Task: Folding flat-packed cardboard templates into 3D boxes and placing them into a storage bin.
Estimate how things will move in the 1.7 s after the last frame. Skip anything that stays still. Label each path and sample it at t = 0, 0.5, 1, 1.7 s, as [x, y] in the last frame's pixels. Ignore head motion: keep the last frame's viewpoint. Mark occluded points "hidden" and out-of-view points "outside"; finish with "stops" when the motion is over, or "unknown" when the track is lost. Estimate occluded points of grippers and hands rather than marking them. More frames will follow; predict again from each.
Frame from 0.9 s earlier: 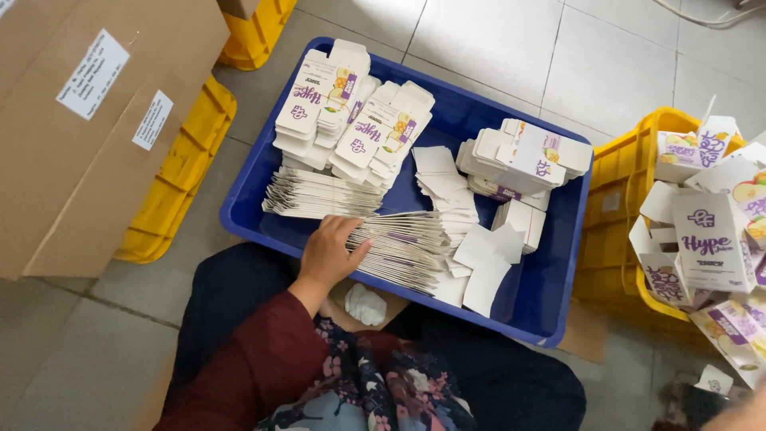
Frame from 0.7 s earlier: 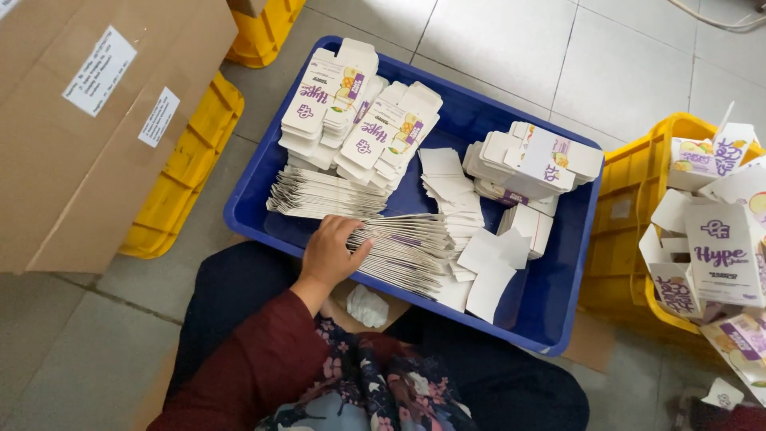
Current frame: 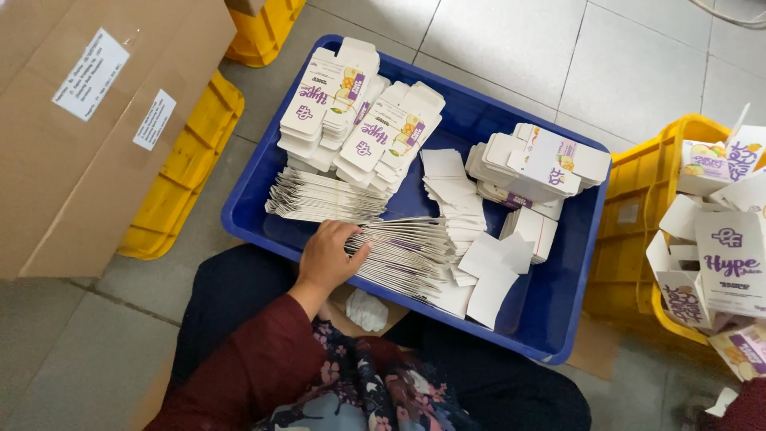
flat white and purple carton template: hidden hidden [408, 220] [462, 222]

